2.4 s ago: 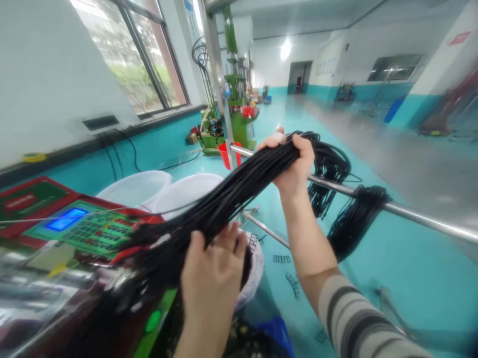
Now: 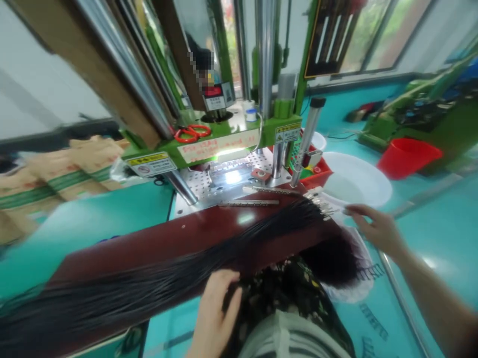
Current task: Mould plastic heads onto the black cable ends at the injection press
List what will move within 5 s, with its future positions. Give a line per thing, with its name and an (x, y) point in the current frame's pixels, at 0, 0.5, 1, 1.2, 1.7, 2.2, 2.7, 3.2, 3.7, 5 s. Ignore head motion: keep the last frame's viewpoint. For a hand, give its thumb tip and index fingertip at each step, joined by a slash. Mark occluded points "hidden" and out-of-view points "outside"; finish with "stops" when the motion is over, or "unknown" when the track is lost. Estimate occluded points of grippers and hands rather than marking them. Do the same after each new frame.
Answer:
large bundle of black cables: (176, 278) (165, 269) (163, 258) (161, 259) (173, 255) stops
small bunch of black cables: hidden hidden hidden hidden hidden hidden hidden (227, 224) (240, 274) (283, 233)
left hand: (241, 291)/(239, 277) (232, 242)/(227, 226) (234, 244)/(243, 236) (239, 244)/(244, 233) (253, 232)/(254, 230) (260, 233)/(264, 220) (254, 210)/(252, 211) (254, 207)/(252, 207) (268, 282)/(270, 284) (335, 200)/(328, 210)
right hand: (350, 213)/(344, 209) (294, 219)/(292, 217) (299, 213)/(294, 213) (306, 223)/(303, 220) (281, 220)/(278, 215) (302, 231)/(297, 208) (291, 230)/(285, 215) (291, 226)/(284, 219) (309, 213)/(298, 212) (335, 188)/(325, 182)

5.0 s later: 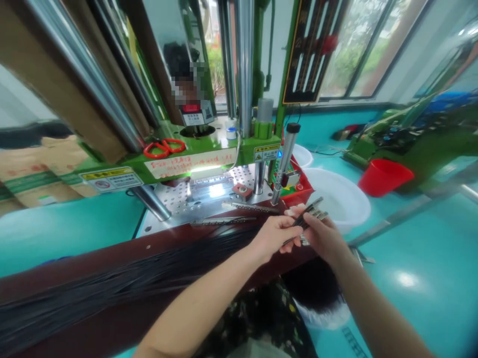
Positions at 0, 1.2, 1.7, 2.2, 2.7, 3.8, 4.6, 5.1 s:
small bunch of black cables: (250, 261) (191, 315) (170, 320) (150, 322) (147, 329) (163, 335) stops
slotted metal jig bar: (224, 221) (224, 221) (224, 221) (223, 218) (226, 222) (247, 230) stops
left hand: (305, 226)/(299, 236) (299, 265)/(300, 278) (264, 252)/(271, 264) (211, 242)/(218, 250) (221, 245)/(222, 251) (247, 246)/(251, 252) (247, 247)/(246, 255) (248, 247)/(244, 255)
right hand: (306, 213)/(298, 205) (291, 233)/(276, 222) (245, 235)/(237, 239) (252, 217)/(244, 211) (247, 230)/(251, 234) (260, 245)/(256, 237) stops

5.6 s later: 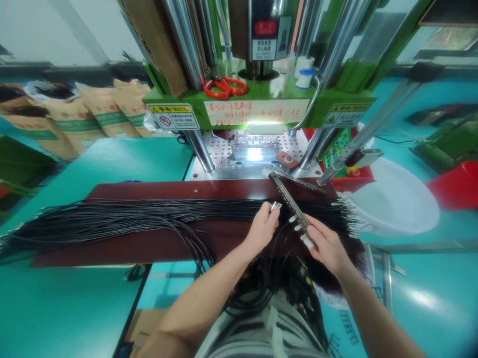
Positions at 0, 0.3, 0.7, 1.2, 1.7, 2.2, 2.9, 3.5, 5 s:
small bunch of black cables: (207, 261) (207, 260) (206, 261) (203, 259) (201, 259) (198, 252) (197, 251) (198, 251) (269, 186)
slotted metal jig bar: (293, 205) (288, 206) (286, 207) (285, 209) (282, 211) (284, 213) (285, 215) (283, 217) hidden
right hand: (306, 225)/(299, 215) (303, 226)/(296, 217) (301, 228)/(295, 217) (302, 225)/(295, 218) (299, 228)/(292, 218) (304, 229)/(295, 219) (304, 233)/(295, 220) (302, 235)/(293, 221) unknown

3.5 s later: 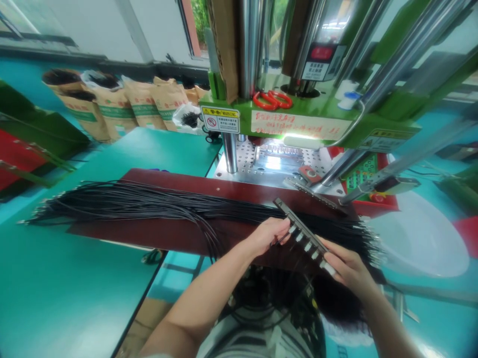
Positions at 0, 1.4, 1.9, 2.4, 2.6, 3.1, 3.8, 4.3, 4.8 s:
small bunch of black cables: (217, 249) (291, 198) (291, 191) (288, 199) stops
left hand: (290, 219)/(278, 236) (300, 171)/(305, 173) (287, 164)/(288, 170) (270, 162)/(269, 156) (268, 163)/(269, 158) (276, 159)/(274, 154) (276, 156)/(276, 156) (283, 159)/(281, 163) (270, 156)/(269, 150)

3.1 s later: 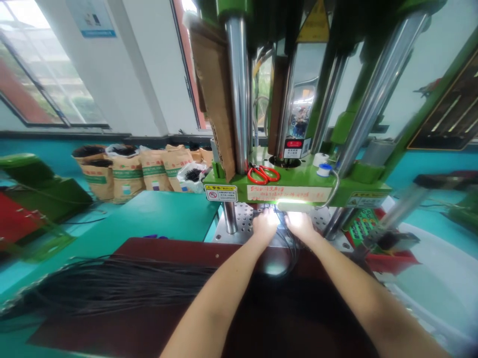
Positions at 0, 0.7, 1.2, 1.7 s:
left hand: (273, 216)/(271, 210) (273, 213)/(273, 212) (279, 215)/(279, 218) (267, 213)/(265, 206)

